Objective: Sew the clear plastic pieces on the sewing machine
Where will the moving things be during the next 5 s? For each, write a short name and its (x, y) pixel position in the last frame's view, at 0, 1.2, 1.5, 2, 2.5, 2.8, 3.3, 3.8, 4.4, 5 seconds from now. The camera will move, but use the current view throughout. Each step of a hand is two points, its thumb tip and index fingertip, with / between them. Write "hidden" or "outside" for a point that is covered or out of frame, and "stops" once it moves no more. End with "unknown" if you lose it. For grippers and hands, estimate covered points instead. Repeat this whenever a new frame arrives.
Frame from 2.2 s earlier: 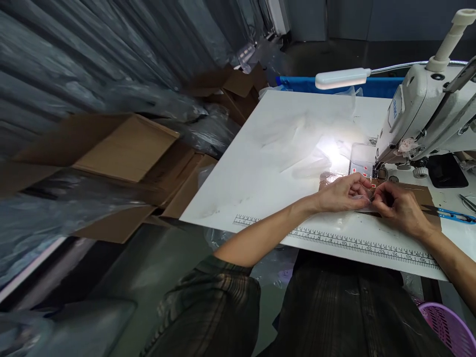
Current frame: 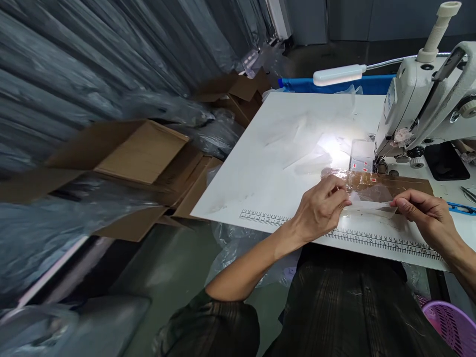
translucent plastic sheet: (368, 198) (361, 190) (362, 190) (347, 195) (345, 188) (346, 189) (337, 185) (337, 186) (336, 185) (334, 183)
left hand: (351, 201)/(347, 205) (353, 178)/(354, 157) (353, 184)/(357, 181) (363, 203)/(363, 186) (333, 173)/(332, 172) (339, 170)/(340, 164) (368, 194)/(367, 196) (372, 202)/(371, 204) (372, 207)/(375, 196) (370, 208)/(375, 185)
right hand: (391, 198)/(389, 210) (406, 194)/(402, 195) (359, 202)/(375, 199) (363, 199)/(364, 204) (400, 176)/(401, 177) (399, 174)/(402, 176) (406, 174)/(409, 177) (408, 206)/(408, 213) (387, 232)/(390, 232) (363, 200)/(372, 209)

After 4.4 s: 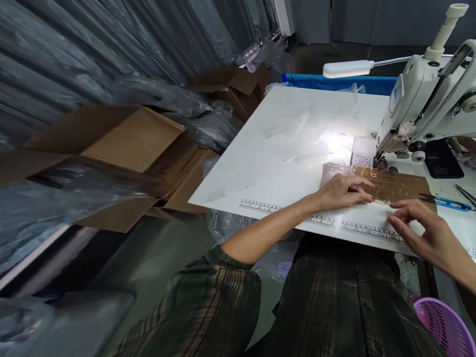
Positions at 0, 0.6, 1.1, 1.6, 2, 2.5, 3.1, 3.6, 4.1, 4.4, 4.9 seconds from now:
translucent plastic sheet: (338, 176) (337, 174) (336, 172) (337, 172) (339, 176) (343, 179) (354, 256) (374, 182) (376, 180) (372, 182) (377, 179)
left hand: (372, 199)/(374, 190) (369, 201)/(374, 179) (370, 203)/(375, 176) (369, 200)/(374, 173) (373, 234)/(388, 205) (330, 169)/(330, 172) (383, 232)/(386, 239) (335, 133)/(336, 134) (372, 110)/(373, 104) (351, 114)/(347, 117) (348, 110)/(348, 107)
right hand: (386, 221)/(387, 224) (364, 191)/(371, 202) (385, 176)/(385, 193) (374, 198)/(367, 199) (406, 197)/(399, 225) (361, 205)/(353, 199) (368, 233)/(342, 206) (367, 186)/(360, 182) (373, 190)/(366, 180) (372, 190)/(366, 183) (384, 164)/(374, 189)

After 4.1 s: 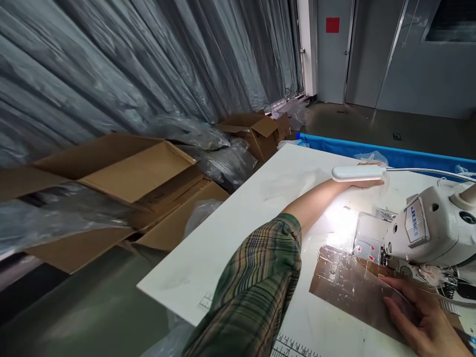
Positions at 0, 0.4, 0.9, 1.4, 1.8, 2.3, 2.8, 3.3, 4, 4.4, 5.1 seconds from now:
translucent plastic sheet: (394, 302) (388, 299) (399, 318) (387, 310) (384, 310) (387, 311) (382, 301) (380, 295) (299, 222) (283, 244) hidden
left hand: (382, 182)/(383, 175) (360, 185)/(355, 187) (358, 188)/(359, 183) (361, 267)/(353, 259) (362, 263)/(356, 255) (363, 245)/(351, 246) (362, 246)/(351, 242) (360, 253)/(356, 238) (283, 169)/(289, 170) (264, 180)/(277, 183) unknown
right hand: (387, 304)/(377, 279) (386, 300)/(376, 279) (405, 282)/(389, 304) (400, 286)/(396, 291) (401, 282)/(397, 283) (415, 283)/(405, 292) (402, 273)/(408, 284) (395, 284)/(401, 283) (323, 193)/(323, 200) (318, 214)/(325, 222) unknown

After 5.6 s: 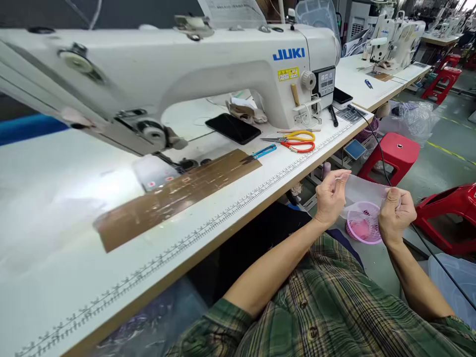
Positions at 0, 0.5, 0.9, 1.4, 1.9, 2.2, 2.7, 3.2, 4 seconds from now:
translucent plastic sheet: (364, 196) (348, 196) (347, 201) (336, 199) (336, 191) (336, 192) (246, 201) (186, 184) (153, 186)
left hand: (349, 170)/(349, 174) (359, 182)/(349, 179) (355, 217)/(350, 213) (344, 196)/(344, 193) (325, 180)/(332, 196) (324, 179)/(334, 190) (205, 194)/(241, 207) (167, 201)/(175, 192) (88, 176)/(141, 194)
right hand: (395, 187)/(384, 192) (354, 191)/(352, 195) (348, 184)/(348, 187) (344, 178)/(343, 194) (350, 178)/(340, 182) (352, 176)/(340, 184) (245, 166)/(276, 190) (148, 172)/(196, 174) (146, 187)/(183, 185)

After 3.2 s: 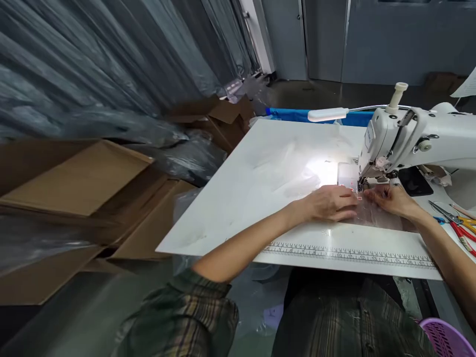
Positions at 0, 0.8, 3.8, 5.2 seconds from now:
translucent plastic sheet: (367, 209) (360, 205) (351, 206) (349, 206)
left hand: (353, 213)/(355, 206) (351, 188)/(346, 198) (353, 231)/(351, 230) (352, 223)/(349, 224)
right hand: (362, 192)/(372, 203) (362, 208)/(366, 209) unknown

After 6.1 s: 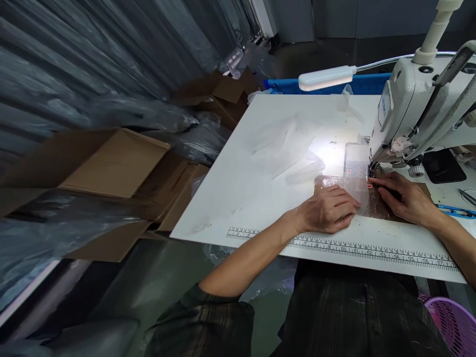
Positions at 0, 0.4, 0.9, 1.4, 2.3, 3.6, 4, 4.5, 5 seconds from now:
translucent plastic sheet: (356, 195) (354, 195) (355, 195) (356, 196) (356, 195) (358, 181) stops
left hand: (354, 212)/(353, 215) (356, 220)/(357, 221) (358, 222)/(353, 220) (359, 220)/(355, 219) (361, 231)/(356, 218) (365, 188)/(366, 174) stops
right hand: (379, 189)/(365, 181) (374, 193)/(361, 187) (379, 196)/(363, 194) (384, 192)/(366, 188) (383, 204)/(365, 205) (381, 198)/(365, 192) stops

